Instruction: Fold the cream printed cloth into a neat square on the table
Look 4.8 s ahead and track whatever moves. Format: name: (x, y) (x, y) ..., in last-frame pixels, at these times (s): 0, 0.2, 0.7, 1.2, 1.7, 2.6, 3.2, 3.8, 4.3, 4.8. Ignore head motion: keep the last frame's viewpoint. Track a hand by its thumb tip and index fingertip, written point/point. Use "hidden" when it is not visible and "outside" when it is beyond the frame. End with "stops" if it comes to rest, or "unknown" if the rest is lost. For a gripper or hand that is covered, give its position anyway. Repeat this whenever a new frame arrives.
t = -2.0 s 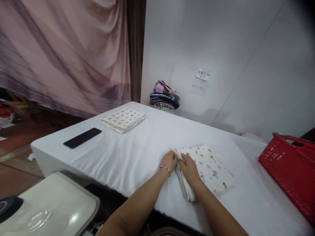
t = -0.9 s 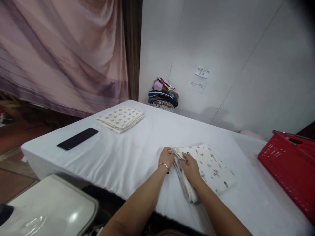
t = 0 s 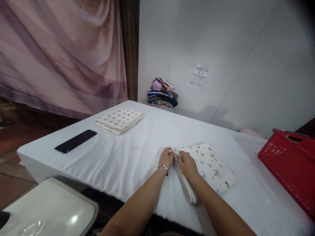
left hand: (172, 153)/(172, 149) (173, 154)/(172, 148) (173, 154)/(172, 149) (172, 153)/(173, 153) (173, 153)/(175, 156) stops
right hand: (180, 156)/(178, 153) (181, 155)/(179, 152) (180, 154)/(178, 153) (178, 155)/(177, 154) (178, 153)/(177, 154) (178, 154)/(177, 155) (178, 154)/(174, 155) (184, 158)/(183, 151) (187, 155)/(184, 153) (180, 156)/(177, 159)

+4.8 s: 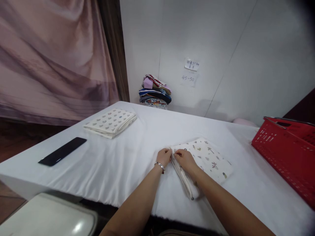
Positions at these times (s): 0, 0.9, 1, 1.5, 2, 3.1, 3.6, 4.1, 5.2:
left hand: (171, 150)/(171, 155) (171, 149)/(171, 155) (171, 149)/(171, 155) (173, 149)/(171, 155) (172, 149)/(170, 154) (171, 149)/(167, 148) (172, 149)/(168, 147) (171, 145)/(167, 143) (171, 159)/(172, 160)
right hand: (176, 154)/(174, 157) (176, 152)/(173, 155) (175, 153)/(173, 155) (174, 153)/(173, 155) (192, 150)/(191, 143) (194, 145)/(195, 138) (222, 157)/(222, 158) (223, 167)/(224, 166) (175, 158)/(175, 161)

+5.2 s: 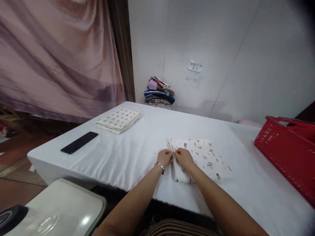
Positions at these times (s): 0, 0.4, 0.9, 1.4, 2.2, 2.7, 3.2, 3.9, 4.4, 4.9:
left hand: (172, 153)/(173, 154) (172, 154)/(173, 155) (172, 148)/(172, 153) (174, 147)/(172, 152) (173, 143)/(171, 147) (172, 142)/(170, 146) stops
right hand: (176, 153)/(175, 156) (175, 152)/(175, 156) (177, 153)/(173, 153) (180, 155)/(174, 154) (204, 156)/(201, 155) (204, 156)/(200, 155) (198, 150)/(194, 146) (203, 146)/(202, 142) (187, 152)/(187, 145) (174, 162)/(173, 152)

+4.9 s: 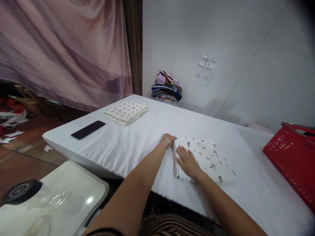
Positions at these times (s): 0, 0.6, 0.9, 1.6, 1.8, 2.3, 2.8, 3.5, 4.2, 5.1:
cream cloth with small multicolored prints: (202, 159) (197, 159) (195, 159) (208, 150) (206, 150) (212, 150) (210, 150) stops
right hand: (176, 158)/(175, 149) (207, 182)/(205, 170) (229, 171)/(229, 169) (231, 144)/(233, 143) (224, 145)/(225, 142) (217, 175)/(214, 170) (216, 178)/(212, 171) (207, 167)/(205, 164) stops

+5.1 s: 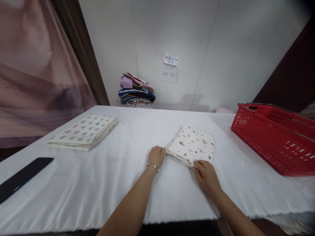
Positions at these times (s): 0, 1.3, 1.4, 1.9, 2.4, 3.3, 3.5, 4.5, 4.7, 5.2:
right hand: (195, 168)/(193, 163) (171, 151)/(172, 153) (172, 150)/(172, 154) (169, 152)/(171, 153) (170, 151)/(171, 152) stops

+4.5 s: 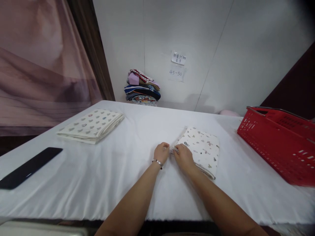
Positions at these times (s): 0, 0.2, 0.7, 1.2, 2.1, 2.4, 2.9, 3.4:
left hand: (168, 148)/(169, 146) (171, 150)/(171, 152) (171, 150)/(172, 152) (171, 150)/(172, 152) (173, 147)/(171, 145) (174, 146)/(171, 145) (175, 145)/(173, 145) (174, 149)/(173, 152)
right hand: (175, 150)/(175, 150) (175, 149)/(175, 150) (175, 149)/(175, 150) (176, 149)/(175, 150) (187, 163)/(184, 155) (211, 176)/(208, 166) (215, 176)/(210, 168) (216, 177)/(211, 170)

